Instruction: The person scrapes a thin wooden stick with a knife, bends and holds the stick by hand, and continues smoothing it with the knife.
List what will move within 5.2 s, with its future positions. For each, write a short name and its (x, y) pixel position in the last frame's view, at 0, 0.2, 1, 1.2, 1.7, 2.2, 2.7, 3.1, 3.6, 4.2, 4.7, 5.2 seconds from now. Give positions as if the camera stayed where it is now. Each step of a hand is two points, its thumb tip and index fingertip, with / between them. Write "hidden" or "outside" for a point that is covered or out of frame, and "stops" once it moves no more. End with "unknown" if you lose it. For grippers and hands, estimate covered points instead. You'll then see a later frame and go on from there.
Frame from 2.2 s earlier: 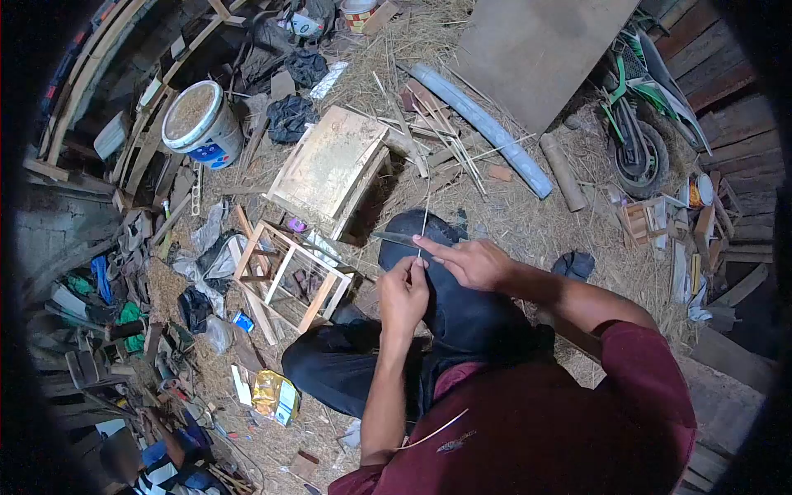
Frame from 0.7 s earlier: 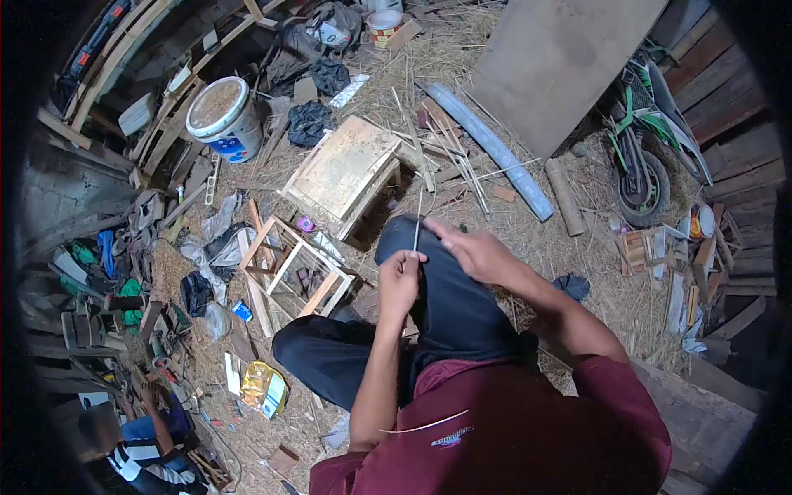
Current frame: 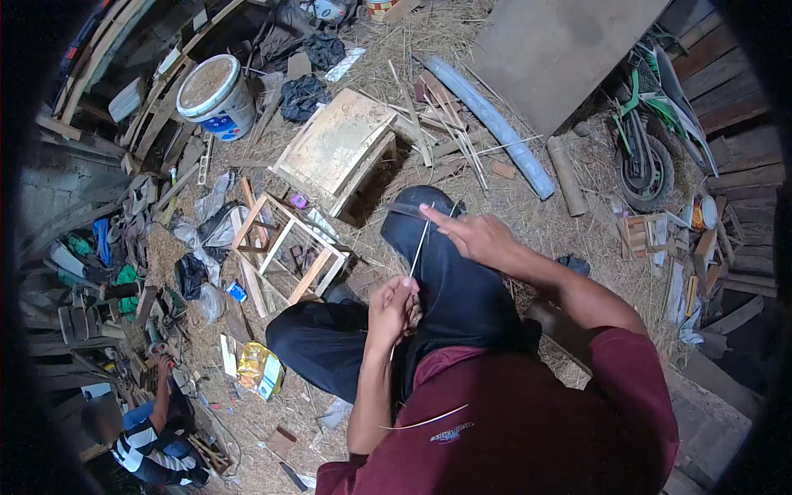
thin wooden stick: (411, 277) (408, 294) (413, 259) (419, 233) (399, 300) (420, 238) (416, 247) (399, 305) (421, 230) (415, 232) (408, 278) (423, 247)
knife with dark handle: (428, 217) (429, 213) (421, 227) (414, 244) (431, 214) (428, 214) (418, 234) (424, 208) (420, 230) (421, 233) (434, 205) (429, 228)
left hand: (409, 277)/(417, 291) (405, 298)/(413, 315) (413, 264)/(423, 272) (414, 247)/(424, 257) (396, 304)/(408, 314) (419, 243)/(427, 255) (415, 249)/(426, 260) (398, 313)/(407, 324) (417, 244)/(422, 248) (414, 239)/(424, 247) (406, 285)/(417, 293) (423, 255)/(433, 265)
right hand: (445, 234)/(426, 207) (445, 232)/(426, 203) (440, 244)/(419, 216) (439, 252)/(412, 233) (447, 234)/(430, 204) (446, 238)/(425, 205) (440, 247)/(415, 221) (442, 230)/(425, 196) (442, 247)/(419, 219) (439, 245)/(417, 218) (450, 225)/(433, 195) (452, 241)/(430, 212)

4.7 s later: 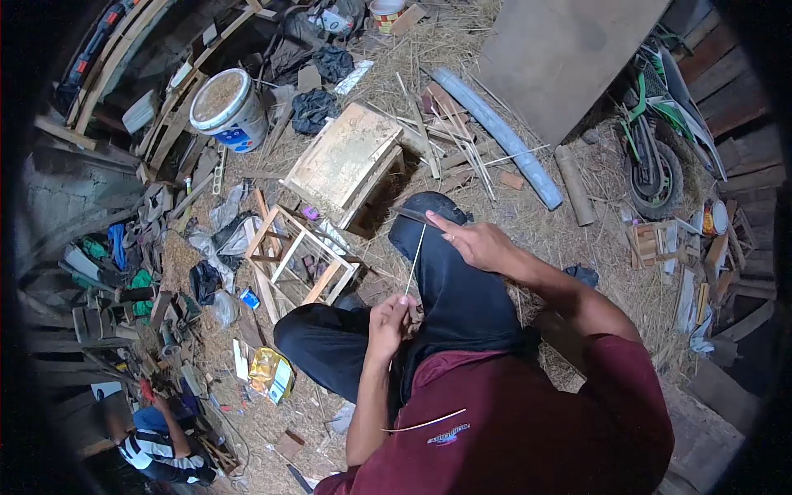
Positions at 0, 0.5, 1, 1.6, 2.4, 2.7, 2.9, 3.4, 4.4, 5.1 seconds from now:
thin wooden stick: (407, 291) (422, 262) (405, 277) (416, 311) (414, 314) (430, 256) (434, 264) (407, 308) (431, 265) (401, 324)
knife with dark handle: (432, 222) (428, 244) (428, 243) (442, 231) (441, 228) (432, 253) (440, 240) (443, 229) (432, 251) (443, 221)
left hand: (405, 297)/(417, 305) (421, 269)/(432, 279) (406, 282)/(416, 288) (414, 317)/(424, 324) (412, 319)/(422, 326) (428, 264)/(436, 272) (434, 271)/(440, 277) (407, 315)/(418, 323) (427, 270)/(438, 281) (394, 333)/(402, 344)
right hand: (448, 240)/(431, 212) (450, 256)/(428, 229) (446, 256)/(427, 228) (460, 251)/(442, 220) (458, 248)/(442, 218) (454, 262)/(431, 237) (460, 257)/(439, 230) (458, 247)/(441, 219) (454, 264)/(432, 238) (456, 239)/(441, 209)

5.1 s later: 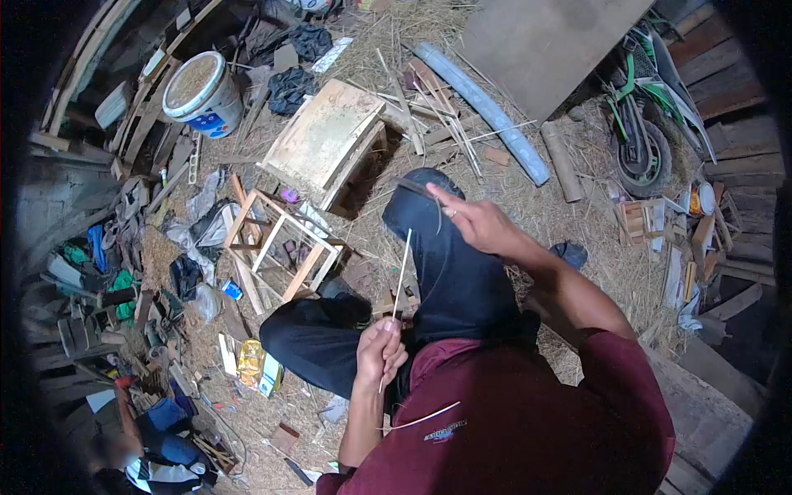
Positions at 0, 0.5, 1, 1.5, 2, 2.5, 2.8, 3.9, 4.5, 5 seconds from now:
thin wooden stick: (395, 309) (427, 236) (401, 261) (413, 272) (423, 228) (402, 284) (428, 230) (427, 260) (424, 231) (413, 295)
knife with dark handle: (436, 197) (425, 211) (425, 200) (431, 201) (424, 219) (433, 205) (427, 224) (433, 213) (425, 215) (434, 199)
left hand: (388, 320)/(397, 331) (420, 247)/(427, 255) (394, 270)/(407, 277) (407, 276)/(417, 287) (418, 234)/(430, 242) (400, 290)/(411, 299) (423, 238)/(433, 246) (424, 272)/(430, 280) (422, 239)/(431, 250) (408, 307)/(418, 315)
right hand: (451, 215)/(434, 184) (448, 227)/(423, 199) (445, 218)/(425, 191) (452, 219)/(430, 190) (447, 233)/(420, 206) (450, 224)/(429, 195) (452, 241)/(424, 214) (456, 229)/(433, 201) (448, 233)/(424, 207) (453, 218)/(434, 188)

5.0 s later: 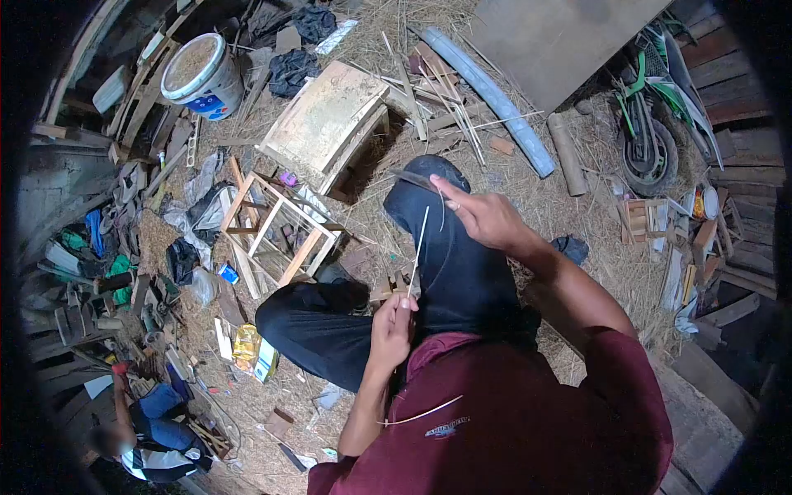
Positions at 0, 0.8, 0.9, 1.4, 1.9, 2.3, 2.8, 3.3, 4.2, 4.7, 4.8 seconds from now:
thin wooden stick: (411, 287) (416, 256) (414, 263) (409, 256) (414, 251) (408, 259) (418, 275) (433, 227) (436, 221) (422, 280) (415, 297)
knife with dark handle: (437, 188) (427, 212) (425, 215) (428, 202) (428, 197) (429, 209) (440, 199) (436, 218) (440, 218) (444, 194) (446, 188)
left hand: (406, 299)/(416, 308) (413, 270)/(420, 279) (411, 275)/(418, 283) (409, 269)/(415, 274) (413, 265)/(417, 264) (405, 278)/(409, 277) (414, 289)/(418, 289) (431, 243)/(431, 241) (434, 233)/(441, 239) (418, 293)/(426, 300) (411, 306)/(419, 312)
right hand: (456, 208)/(437, 176) (448, 229)/(426, 202) (448, 227)/(425, 202) (447, 219)/(428, 188) (453, 217)/(429, 186) (451, 224)/(428, 196) (461, 219)/(442, 188) (458, 236)/(434, 210) (465, 233)/(441, 206) (464, 217)/(445, 184) (467, 213)/(448, 178)

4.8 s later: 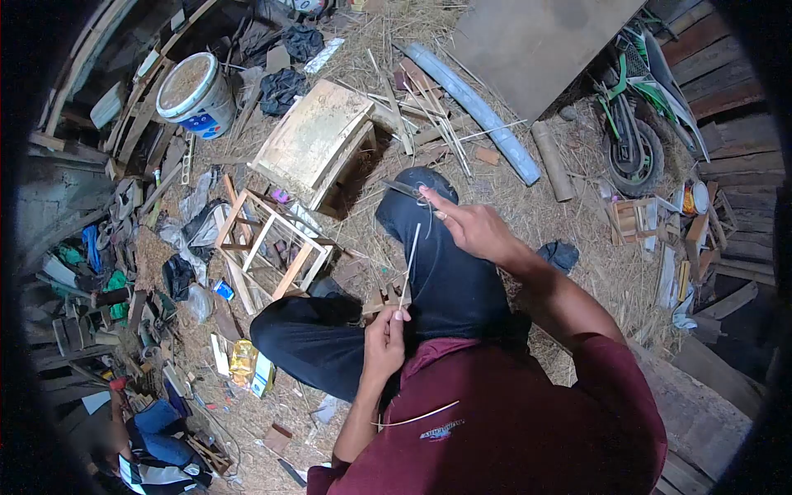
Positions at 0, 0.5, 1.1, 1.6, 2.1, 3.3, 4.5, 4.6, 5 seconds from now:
thin wooden stick: (401, 303) (418, 244) (419, 252) (405, 282) (404, 273) (401, 240) (402, 279) (402, 282) (412, 244)
knife with dark handle: (426, 197) (425, 213) (427, 206) (419, 226) (476, 204) (404, 221) (426, 198) (422, 205) (420, 212)
left hand: (397, 312)/(406, 317) (412, 252)/(420, 263) (415, 260)/(421, 274) (402, 291)/(410, 302) (402, 286)/(410, 297) (401, 248)/(406, 258) unknown
right hand: (447, 219)/(428, 187) (447, 231)/(425, 203) (447, 227)/(429, 195) (441, 240)/(418, 212) (474, 192)/(478, 162) (427, 236)/(402, 211) (442, 217)/(426, 188) (439, 224)/(420, 195) (441, 228)/(420, 202)

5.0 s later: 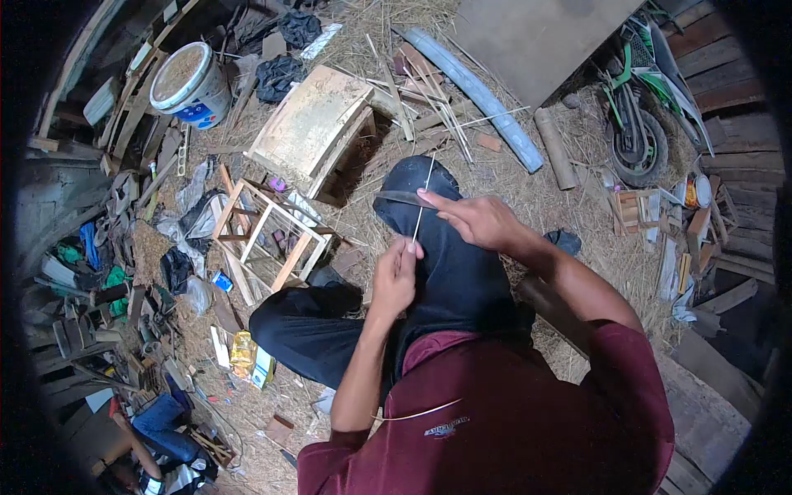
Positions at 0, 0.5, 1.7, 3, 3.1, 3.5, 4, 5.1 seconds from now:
thin wooden stick: (415, 235) (414, 219) (390, 285) (400, 300) (393, 288) (409, 250) (307, 249) (170, 233)
knife with dark handle: (423, 202) (415, 212) (427, 187) (433, 187) (431, 187) (423, 204) (403, 118) (221, 204)
left hand: (412, 244)/(419, 260) (410, 234)/(413, 239) (388, 300)/(393, 300) (398, 309)/(402, 313) (391, 300)/(397, 303) (406, 264)/(408, 266) (304, 267)/(323, 276) (175, 237)/(178, 225)
right hand: (445, 218)/(423, 191) (437, 230)/(414, 202) (443, 207)/(427, 176) (451, 209)/(434, 178) (447, 209)/(429, 179) (441, 223)/(422, 193) (386, 160)/(380, 146) (228, 241)/(230, 232)

